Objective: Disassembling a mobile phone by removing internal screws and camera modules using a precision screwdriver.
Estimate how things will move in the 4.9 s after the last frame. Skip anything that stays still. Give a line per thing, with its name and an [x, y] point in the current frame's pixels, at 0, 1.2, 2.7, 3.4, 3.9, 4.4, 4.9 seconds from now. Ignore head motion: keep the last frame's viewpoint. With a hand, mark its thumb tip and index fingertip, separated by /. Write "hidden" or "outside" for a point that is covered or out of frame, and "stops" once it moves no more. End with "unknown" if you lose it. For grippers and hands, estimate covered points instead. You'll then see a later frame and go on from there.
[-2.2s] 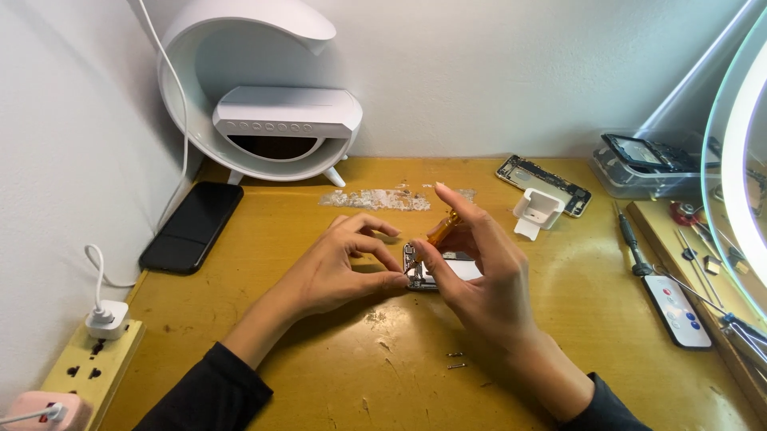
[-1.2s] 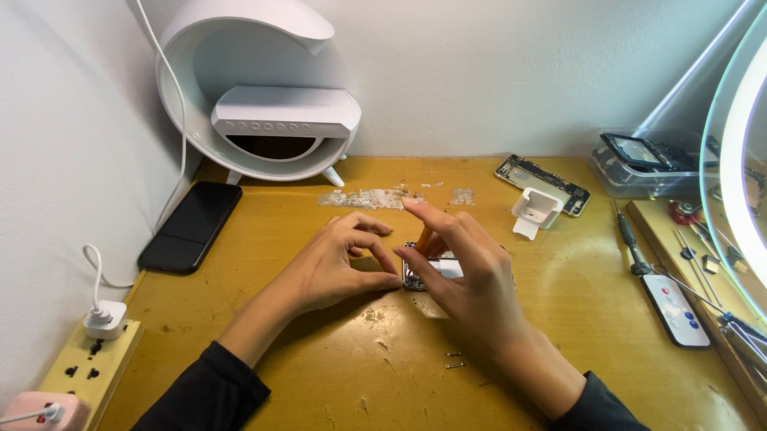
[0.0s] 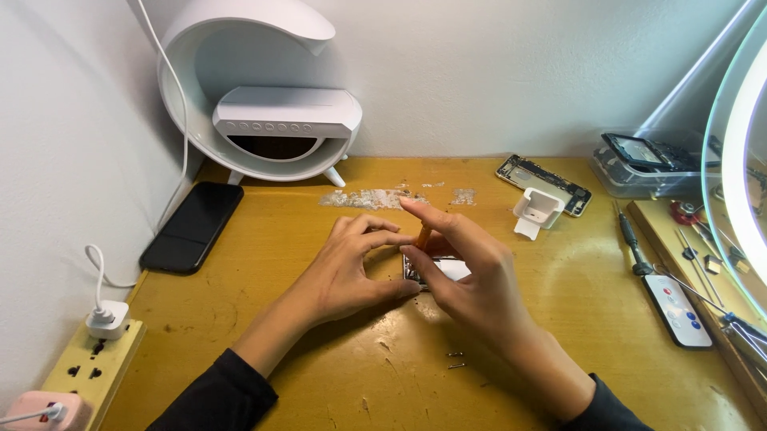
orange precision screwdriver: [423, 237] [435, 233] [445, 228] [451, 229] [455, 251] [450, 262] [449, 263]
left hand: [414, 291]/[415, 243] [406, 294]/[411, 246] [402, 288]/[395, 279] [417, 288]/[409, 243] stops
right hand: [407, 251]/[405, 203] [416, 246]/[429, 195] [427, 234]/[448, 203] [428, 233]/[451, 209] [431, 252]/[430, 236] [426, 266]/[416, 252] [426, 265]/[418, 251]

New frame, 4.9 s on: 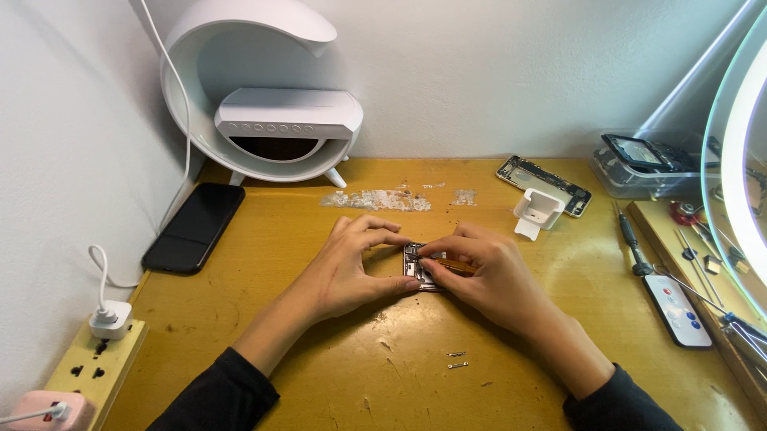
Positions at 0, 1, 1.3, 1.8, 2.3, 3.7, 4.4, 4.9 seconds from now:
orange precision screwdriver: [451, 263] [451, 264] [452, 264] [451, 266] [446, 266] [449, 263] [455, 246] [464, 229]
left hand: [415, 291]/[411, 245] [415, 290]/[411, 245] [415, 292]/[411, 245] [415, 291]/[412, 245] [417, 291]/[411, 245] [417, 287]/[412, 240] [395, 256]/[396, 247] [394, 256]/[397, 247]
right hand: [427, 265]/[420, 252] [426, 266]/[418, 254] [427, 266]/[419, 253] [428, 266]/[417, 255] [425, 271]/[414, 259] [423, 260]/[413, 247] [442, 252]/[427, 217] [441, 227]/[436, 214]

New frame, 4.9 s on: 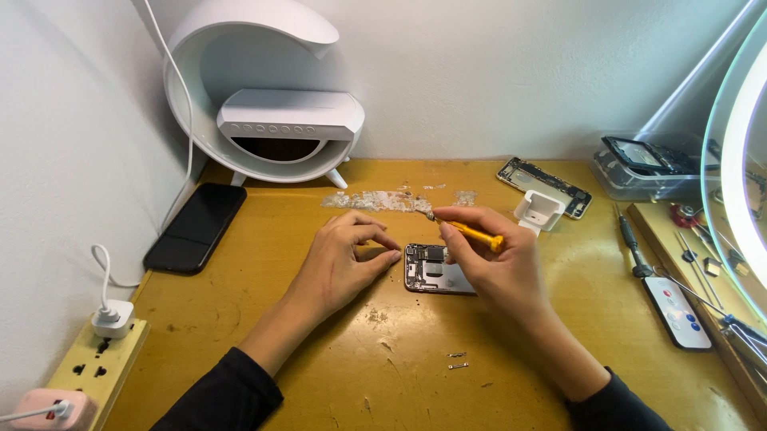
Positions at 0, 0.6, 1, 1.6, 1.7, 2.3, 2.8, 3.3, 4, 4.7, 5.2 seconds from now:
orange precision screwdriver: [464, 230] [440, 223] [440, 222] [420, 215] [419, 217] [415, 216] [421, 213] [425, 215] [427, 215] [437, 210] [476, 198]
left hand: [394, 256]/[397, 247] [402, 259]/[401, 241] [414, 273]/[407, 243] [415, 275]/[405, 244] [417, 273]/[405, 244] [413, 275]/[405, 245] [415, 273]/[408, 244] [414, 272]/[407, 244] [416, 274]/[408, 245] [403, 250]/[400, 245] [395, 256]/[399, 248]
right hand: [441, 228]/[436, 214] [421, 222]/[424, 227] [422, 221]/[424, 225] [402, 221]/[424, 176] [401, 225]/[425, 169] [401, 227]/[404, 180] [418, 224]/[418, 170] [410, 218]/[425, 171] [409, 219]/[426, 169] [419, 216]/[452, 165] [458, 201]/[500, 150]

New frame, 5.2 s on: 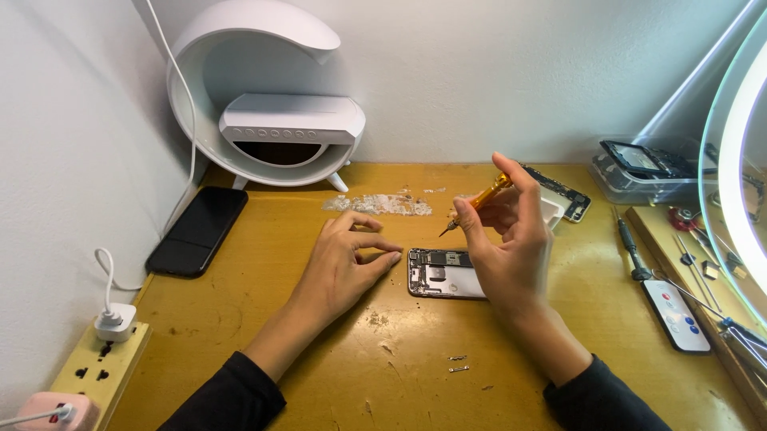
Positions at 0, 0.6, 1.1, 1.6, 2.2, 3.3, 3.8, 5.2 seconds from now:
orange precision screwdriver: [476, 202] [487, 219] [487, 220] [484, 221] [476, 220] [479, 218] [485, 216] [476, 218]
left hand: [395, 259]/[400, 251] [395, 260]/[399, 251] [418, 278]/[412, 245] [421, 284]/[416, 247] stops
right hand: [458, 205]/[499, 155] [470, 226]/[503, 170] [470, 226]/[500, 172] [463, 228]/[491, 176] [463, 228]/[474, 174] [469, 227]/[484, 169] [473, 223]/[494, 168] [463, 229]/[475, 172]

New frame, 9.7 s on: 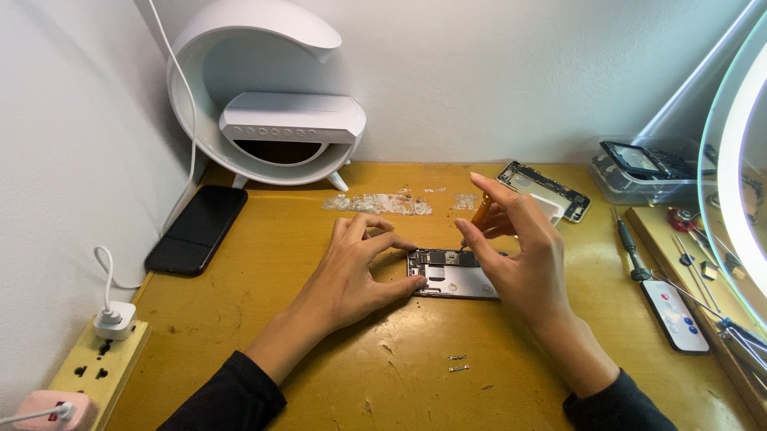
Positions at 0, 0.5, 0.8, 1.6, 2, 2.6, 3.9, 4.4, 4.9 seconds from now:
orange precision screwdriver: [478, 218] [481, 217] [480, 216] [453, 234] [486, 213] [504, 214] [499, 217] stops
right hand: [464, 225]/[478, 171] [468, 224]/[483, 173] [467, 223]/[491, 179] [434, 235]/[452, 210] [472, 215]/[503, 171] [490, 211]/[506, 170] [487, 211]/[497, 172] [493, 213]/[495, 176] [494, 215]/[495, 172]

